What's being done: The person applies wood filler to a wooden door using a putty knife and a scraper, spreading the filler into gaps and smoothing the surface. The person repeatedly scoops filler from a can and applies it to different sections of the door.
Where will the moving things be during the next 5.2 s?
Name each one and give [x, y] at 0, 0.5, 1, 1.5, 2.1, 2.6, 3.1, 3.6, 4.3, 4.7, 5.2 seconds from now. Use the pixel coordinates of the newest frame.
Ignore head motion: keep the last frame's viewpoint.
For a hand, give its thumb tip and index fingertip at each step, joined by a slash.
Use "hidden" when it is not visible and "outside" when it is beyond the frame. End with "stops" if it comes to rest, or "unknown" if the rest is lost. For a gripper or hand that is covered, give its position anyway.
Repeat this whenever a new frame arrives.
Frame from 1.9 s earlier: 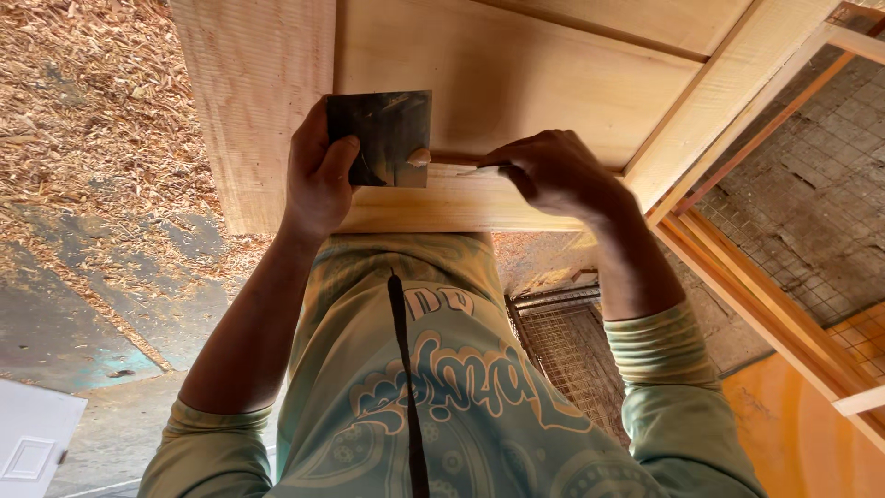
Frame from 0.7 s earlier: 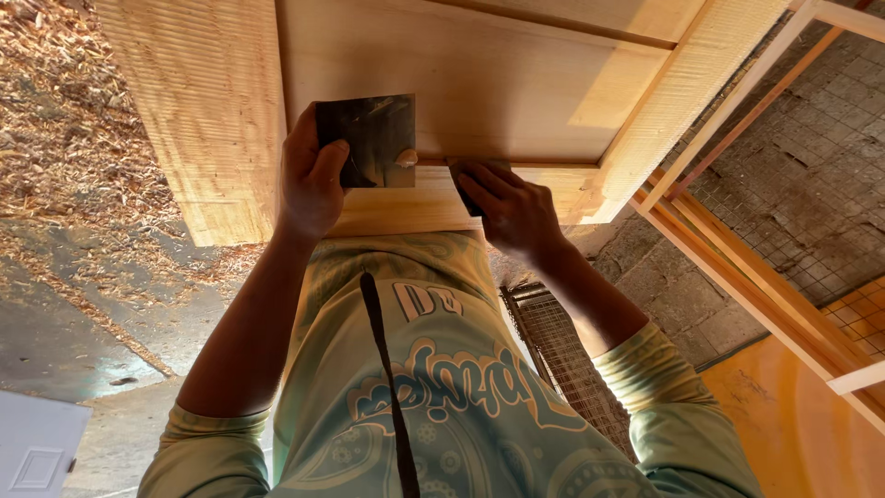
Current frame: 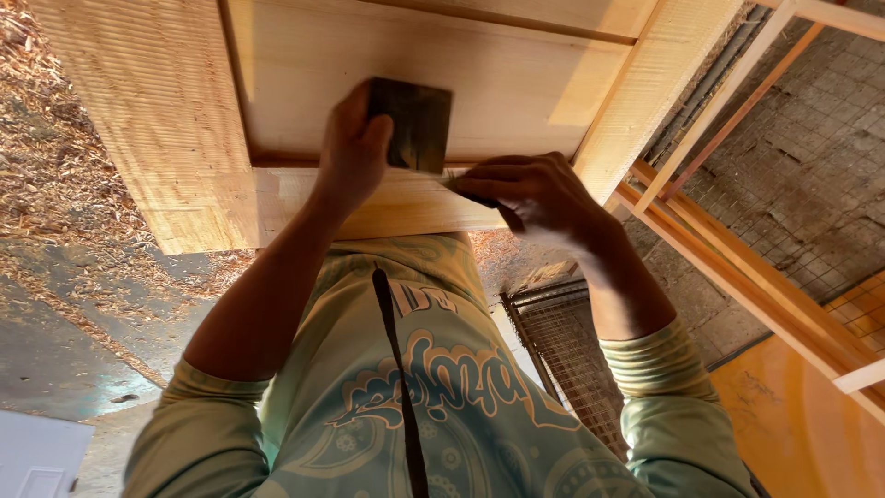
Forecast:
wide dark metal scraper: [409, 125] [362, 118] [372, 122] [398, 126] [407, 130] [421, 134] [450, 135] [501, 136] [501, 188] [518, 194] [482, 139]
small gray putty knife blade: [477, 194] [451, 177] [476, 182] [512, 164] [536, 148] [552, 152] [552, 185] [529, 201] [547, 249] [541, 258] [576, 168]
left hand: [379, 116]/[398, 90] [333, 121]/[350, 92] [344, 124]/[360, 98] [371, 129]/[387, 100] [382, 132]/[398, 106] [395, 133]/[411, 104] [426, 137]/[441, 117] [477, 145]/[484, 119] [468, 184]/[483, 173] [484, 197]/[498, 175] [451, 149]/[469, 125]
right hand: [476, 178]/[454, 176] [463, 170]/[435, 168] [485, 178]/[462, 169] [514, 170]/[493, 157] [537, 149]/[516, 141] [546, 152]/[524, 150] [560, 170]/[539, 165] [545, 208]/[540, 185] [560, 243]/[564, 248] [540, 276]/[525, 269] [585, 174]/[577, 155]

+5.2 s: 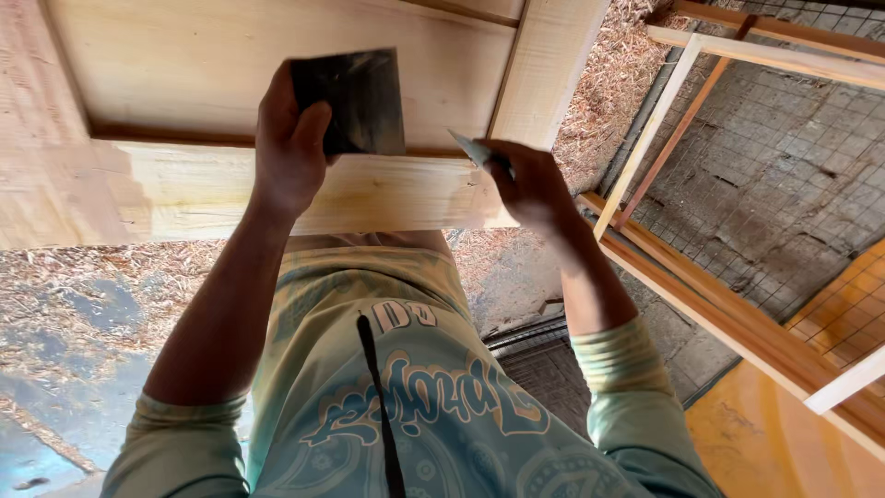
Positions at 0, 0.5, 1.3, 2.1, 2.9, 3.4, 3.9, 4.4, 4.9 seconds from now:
wide dark metal scraper: [351, 102] [352, 117] [363, 132] [412, 122] [391, 228] [402, 233] [429, 225] [454, 219] [473, 215]
small gray putty knife blade: [476, 151] [449, 151] [445, 166] [494, 140] hidden hidden hidden [410, 133] [471, 139]
left hand: [317, 113]/[333, 85] [323, 133]/[331, 104] [336, 144]/[343, 115] [393, 136]/[394, 116] [390, 249]/[381, 246] [402, 255]/[396, 255] [430, 249]/[424, 247] [455, 243]/[447, 238] [471, 239]/[463, 233]
right hand: [485, 155]/[476, 137] [463, 161]/[448, 142] [460, 176]/[445, 155] [508, 163]/[508, 134] [283, 46]/[265, 48] unknown

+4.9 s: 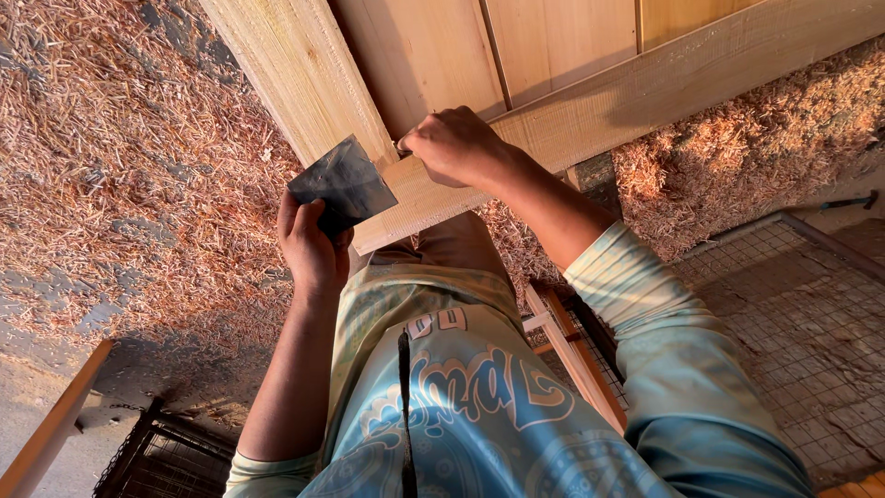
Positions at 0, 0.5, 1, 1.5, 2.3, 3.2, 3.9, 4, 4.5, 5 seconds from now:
wide dark metal scraper: [343, 185] [334, 191] [326, 178] [340, 193] [362, 155] [540, 211] [465, 114] [458, 106] [412, 58] [396, 52]
small gray putty knife blade: [404, 147] [410, 145] [422, 169] [430, 187] [449, 209] [590, 220] [648, 70] [640, 67] [644, 60] [702, 22]
left hand: [318, 202]/[318, 187] [309, 208]/[309, 195] [303, 194]/[302, 181] [316, 209]/[314, 199] [342, 172]/[349, 154] [517, 207]/[531, 188] [439, 121]/[441, 109] [433, 111]/[433, 100] [388, 66]/[388, 53] [370, 56]/[371, 38]
right hand: [420, 140]/[425, 150] [436, 137]/[432, 145] [446, 163]/[416, 152] [432, 204]/[407, 181] [467, 220]/[452, 194] [598, 228]/[596, 212] [658, 57]/[666, 50] [657, 57]/[663, 56] [666, 48]/[659, 50] [710, 12]/[713, 12]

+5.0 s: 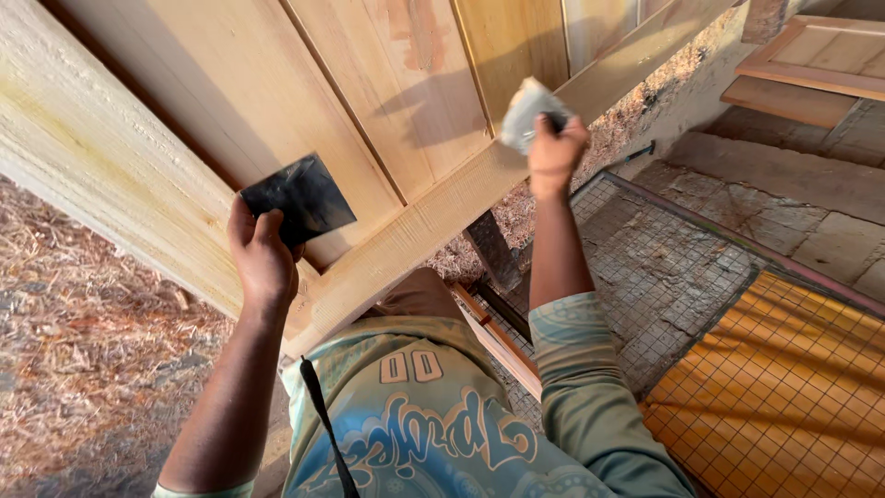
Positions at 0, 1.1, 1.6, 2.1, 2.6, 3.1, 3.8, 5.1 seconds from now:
wide dark metal scraper: [300, 201] [337, 219] [320, 215] [346, 225] [355, 228] [384, 234] [242, 329] [356, 351]
small gray putty knife blade: [532, 116] [464, 129] [434, 29] [473, 46] [425, 187] [422, 241] [326, 209] [405, 285]
left hand: [276, 209]/[273, 195] [314, 232]/[313, 221] [297, 229]/[296, 219] [325, 237]/[322, 221] [336, 241]/[336, 228] [354, 241]/[341, 215] [236, 347]/[219, 342] [344, 370]/[331, 367]
right hand: [536, 110]/[538, 109] [472, 124]/[471, 109] [454, 38]/[442, 15] [472, 60]/[461, 41] [439, 197]/[427, 175] [452, 238]/[432, 237] [327, 217]/[301, 203] [421, 282]/[399, 278]

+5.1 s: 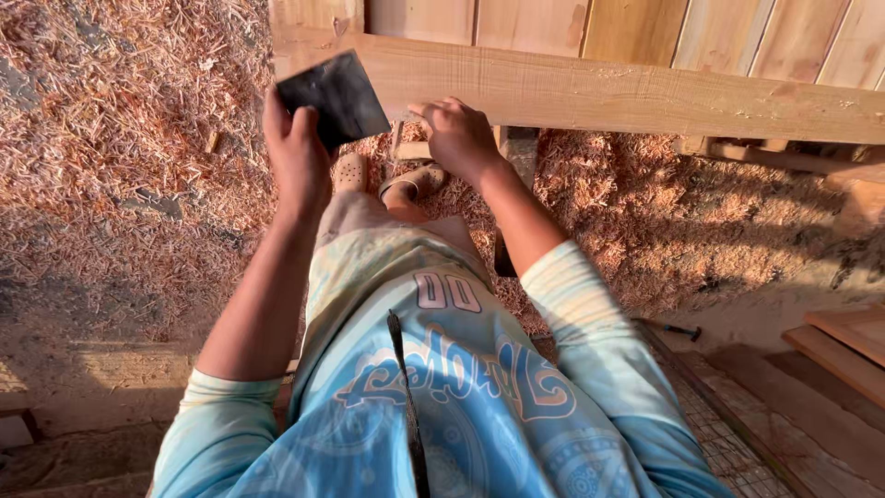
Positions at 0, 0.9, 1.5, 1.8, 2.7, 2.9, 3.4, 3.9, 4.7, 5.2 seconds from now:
wide dark metal scraper: [335, 100] [299, 181] [358, 113] [419, 185] [548, 286] [579, 285] [637, 327] [647, 283] [609, 264] [621, 282]
small gray putty knife blade: [419, 116] [411, 121] [384, 178] [522, 155] [593, 256] [567, 279] [651, 323] [666, 298] [667, 300] [663, 288]
left hand: [309, 109]/[301, 88] [276, 187]/[275, 177] [332, 125]/[331, 105] [385, 158]/[411, 136] [534, 265]/[551, 259] [571, 278]/[590, 267] [627, 313]/[643, 303] [642, 281]/[657, 256] [604, 257]/[616, 213] [615, 276]/[633, 241]
right hand: [436, 120]/[418, 107] [406, 132]/[388, 114] [403, 190]/[400, 175] [556, 149]/[539, 145] [603, 265]/[587, 250] [598, 262]/[583, 257] [648, 313]/[637, 291] [708, 277]/[699, 292] [731, 266]/[724, 284] [706, 260]/[698, 280]

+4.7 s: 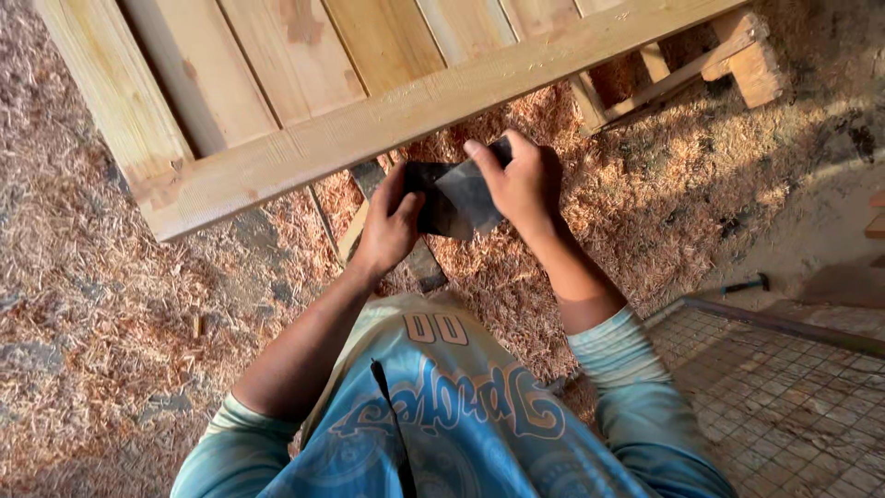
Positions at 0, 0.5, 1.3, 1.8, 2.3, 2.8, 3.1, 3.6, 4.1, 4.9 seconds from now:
wide dark metal scraper: [434, 199] [437, 202] [438, 197] [436, 182] [428, 181] [402, 181] [410, 184] [454, 225] [414, 189] [358, 144]
small gray putty knife blade: [474, 190] [476, 185] [478, 178] [465, 203] [458, 217] [499, 167] [458, 215] [501, 178] [502, 185] [477, 180]
left hand: [417, 193]/[408, 157] [419, 196]/[423, 165] [410, 183]/[409, 159] [422, 180]/[420, 153] [408, 173]/[403, 150] [385, 188]/[379, 173] [393, 188]/[386, 174] [423, 218]/[442, 192] [390, 185]/[405, 149] [347, 159]/[340, 139]
right hand: [481, 126]/[510, 148] [477, 139]/[501, 162] [469, 146]/[501, 167] [462, 152]/[497, 167] [458, 165]/[489, 177] [508, 175]/[510, 177] [466, 219]/[467, 211] [526, 161]/[508, 170] [511, 157]/[521, 174] [487, 170]/[492, 185]

